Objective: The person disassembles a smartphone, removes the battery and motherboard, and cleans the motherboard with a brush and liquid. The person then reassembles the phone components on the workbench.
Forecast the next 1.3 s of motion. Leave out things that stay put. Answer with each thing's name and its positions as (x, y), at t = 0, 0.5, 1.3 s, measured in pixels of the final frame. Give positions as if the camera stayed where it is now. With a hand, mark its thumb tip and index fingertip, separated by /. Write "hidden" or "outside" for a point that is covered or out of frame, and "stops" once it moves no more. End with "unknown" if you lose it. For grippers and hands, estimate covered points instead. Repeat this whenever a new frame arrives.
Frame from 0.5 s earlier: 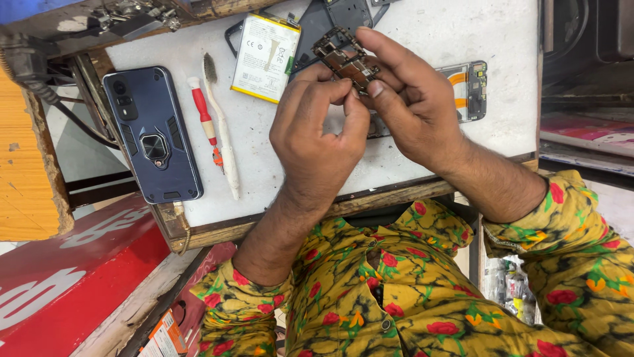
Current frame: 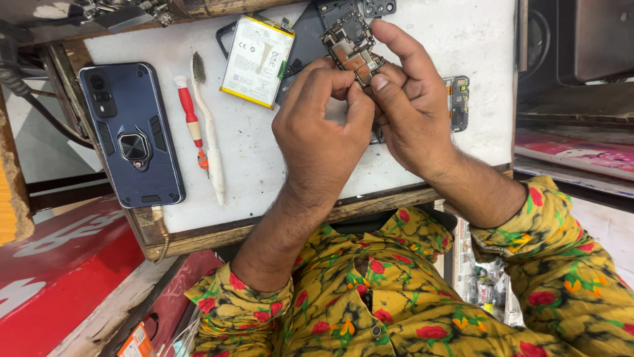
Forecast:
smartphone motherboard: (354, 50) (364, 43) (370, 61)
left hand: (355, 89)/(344, 80) (364, 83)/(356, 79) (331, 111)/(325, 92)
right hand: (378, 82)/(378, 25) (388, 79)/(398, 26) (380, 78)/(382, 40)

